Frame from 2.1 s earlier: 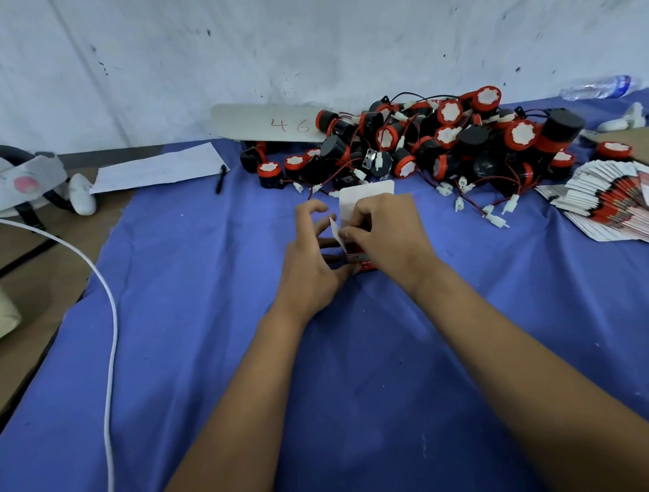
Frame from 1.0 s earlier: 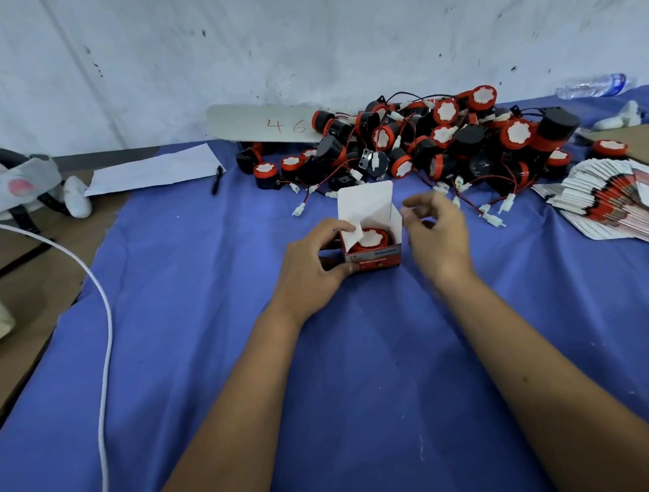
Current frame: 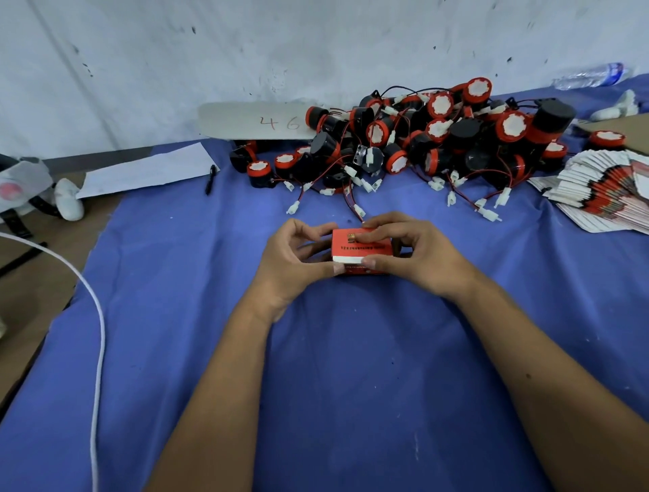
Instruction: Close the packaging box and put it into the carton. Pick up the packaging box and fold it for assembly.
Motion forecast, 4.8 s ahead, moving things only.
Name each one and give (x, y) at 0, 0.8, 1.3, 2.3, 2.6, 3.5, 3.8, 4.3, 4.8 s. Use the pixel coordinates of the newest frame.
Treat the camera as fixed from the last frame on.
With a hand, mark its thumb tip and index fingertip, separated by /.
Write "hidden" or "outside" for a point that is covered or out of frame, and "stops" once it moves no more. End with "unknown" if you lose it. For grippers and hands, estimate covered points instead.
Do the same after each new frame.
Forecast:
red packaging box: (362, 251) (361, 255) (356, 253) (354, 255) (352, 252) (352, 247) (433, 237) hidden hidden
left hand: (344, 271)/(322, 241) (356, 273)/(342, 222) (347, 254)/(337, 241) (349, 257)/(355, 243) (346, 254)/(345, 242) (352, 261)/(346, 256) (420, 244)/(423, 233) unknown
right hand: (364, 260)/(359, 240) (356, 239)/(350, 224) (366, 244)/(346, 224) (369, 259)/(368, 246) (370, 255)/(350, 239) (363, 261)/(358, 248) (453, 246)/(449, 226) unknown

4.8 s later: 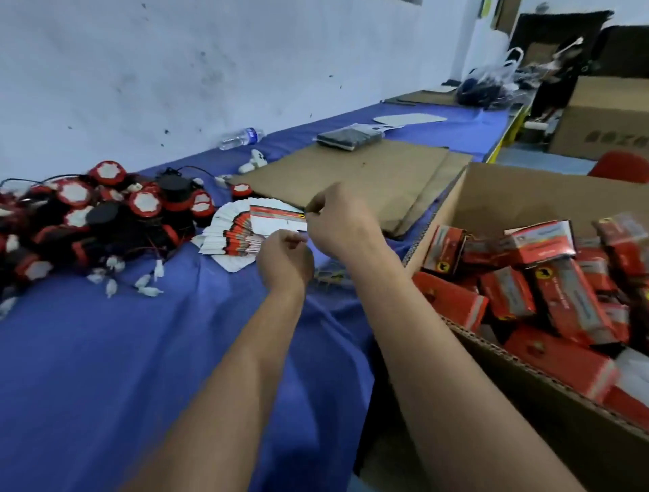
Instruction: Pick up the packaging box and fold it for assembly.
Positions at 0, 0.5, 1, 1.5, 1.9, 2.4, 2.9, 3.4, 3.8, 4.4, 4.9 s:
red packaging box: (278, 219) (278, 223) outside outside outside outside outside outside outside outside outside
left hand: (297, 249)/(309, 250) (223, 257)/(225, 253) outside outside outside outside outside outside outside outside outside
right hand: (319, 220)/(308, 216) (260, 229)/(259, 228) outside outside outside outside outside outside outside outside outside

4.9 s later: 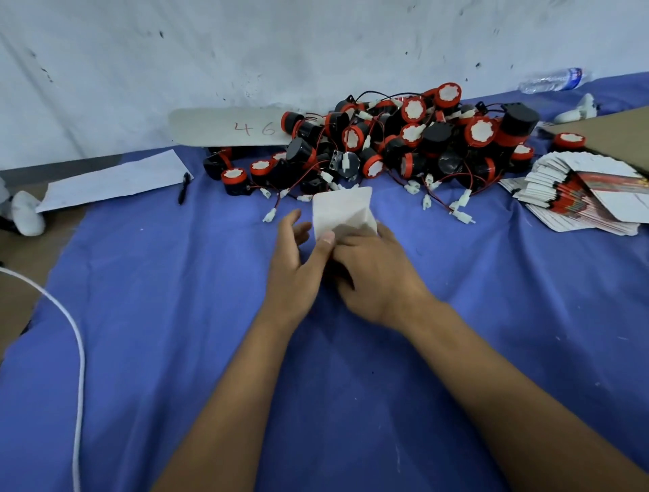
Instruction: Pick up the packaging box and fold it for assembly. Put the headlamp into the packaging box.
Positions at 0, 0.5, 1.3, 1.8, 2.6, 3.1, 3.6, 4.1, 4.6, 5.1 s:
red packaging box: (342, 231) (317, 249) (324, 247) (323, 248) (328, 259) (326, 259) (328, 254) (330, 255) (330, 257) (341, 256)
red and black headlamp: hidden hidden hidden (363, 193) (314, 225) (323, 228) (324, 246) (328, 245) (325, 246) (336, 245)
left hand: (328, 235)/(308, 209) (292, 258)/(294, 214) (301, 248)/(307, 226) (299, 243)/(304, 224) (295, 243)/(304, 237) (295, 232)/(310, 243) (307, 239)/(311, 233) (317, 238)/(311, 235) (308, 243)/(315, 246) (317, 239)/(323, 233)
right hand: (340, 272)/(326, 269) (409, 189)/(405, 167) (372, 198)/(391, 159) (358, 187)/(372, 194) (315, 214)/(327, 227) (311, 237)/(327, 208) (349, 242)/(357, 216) (364, 231)/(350, 223) (318, 233)/(344, 241) (360, 218)/(362, 214)

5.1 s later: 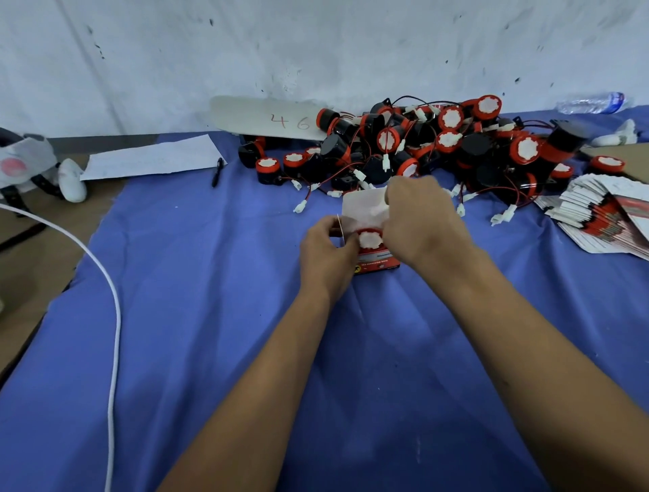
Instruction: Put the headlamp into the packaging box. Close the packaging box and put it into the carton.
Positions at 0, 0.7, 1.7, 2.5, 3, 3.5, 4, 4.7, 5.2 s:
red packaging box: (371, 252) (366, 247) (370, 252) (371, 254) (371, 250) (371, 250) (376, 243) (386, 243) (380, 248)
left hand: (350, 233)/(356, 227) (358, 226)/(362, 234) (358, 232)/(362, 225) (359, 230)/(364, 227) (372, 264)/(368, 228) (374, 258)/(354, 218) (373, 261)/(357, 246) (378, 245)/(376, 232) (362, 241)/(363, 231)
right hand: (397, 217)/(402, 212) (378, 226)/(373, 232) (368, 222)/(361, 221) (370, 224)/(352, 229) (370, 242)/(362, 251) (364, 238)/(363, 236) (372, 244)/(370, 241) (395, 231)/(390, 235) (400, 234)/(388, 227)

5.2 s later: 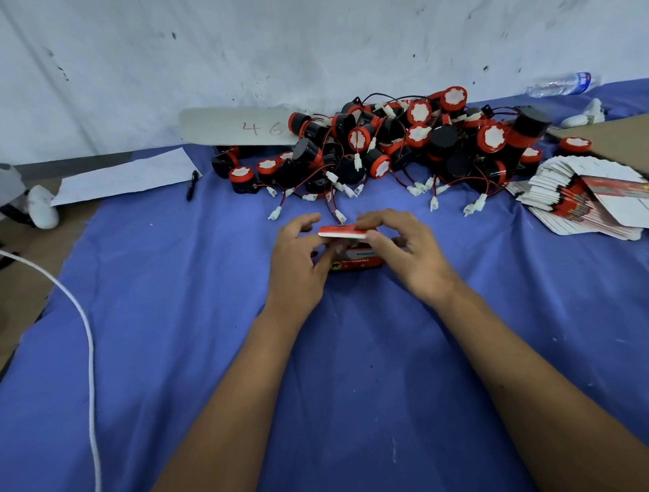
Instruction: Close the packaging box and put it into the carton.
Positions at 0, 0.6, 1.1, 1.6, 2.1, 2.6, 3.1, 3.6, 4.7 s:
left hand: (334, 244)/(335, 233) (343, 259)/(340, 231) (341, 266)/(331, 246) (348, 280)/(330, 226) (339, 252)/(337, 235) (331, 246)/(333, 240) (316, 245)/(327, 237) (325, 253)/(323, 253) (334, 258)/(334, 232)
right hand: (368, 234)/(356, 228) (348, 263)/(342, 235) (346, 270)/(343, 239) (350, 245)/(343, 230) (348, 254)/(341, 240) (348, 246)/(343, 236) (349, 240)/(343, 237) (341, 242)/(351, 243) (349, 249)/(342, 238)

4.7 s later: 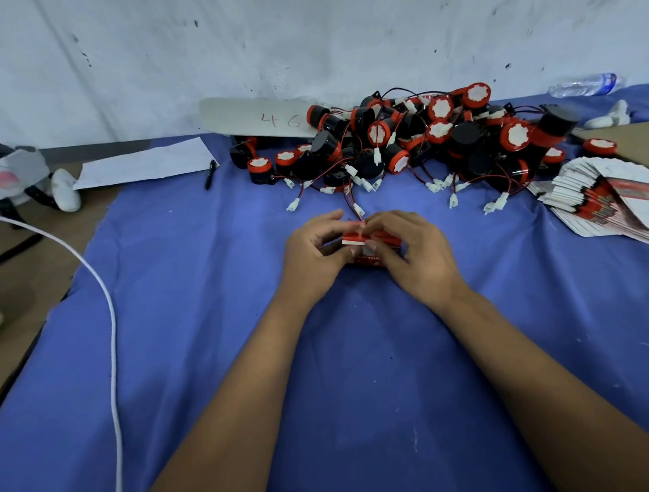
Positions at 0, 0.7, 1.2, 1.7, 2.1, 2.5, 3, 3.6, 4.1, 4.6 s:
red packaging box: (365, 244) (376, 239) (386, 244) (376, 227) (372, 249) (374, 248) (374, 253) (378, 249) outside hidden
left hand: (354, 250)/(356, 224) (390, 260)/(369, 206) (378, 268)/(391, 211) (369, 233)/(372, 214) (365, 237)/(376, 230) (372, 238)/(372, 226) (369, 240)/(376, 230) (362, 225)/(371, 226) outside unknown
right hand: (371, 242)/(364, 231) (383, 217)/(377, 201) (390, 221)/(396, 218) (391, 220)/(398, 217) (382, 237)/(381, 223) (389, 231)/(381, 221) (381, 233)/(383, 230) (388, 222)/(389, 229) outside unknown

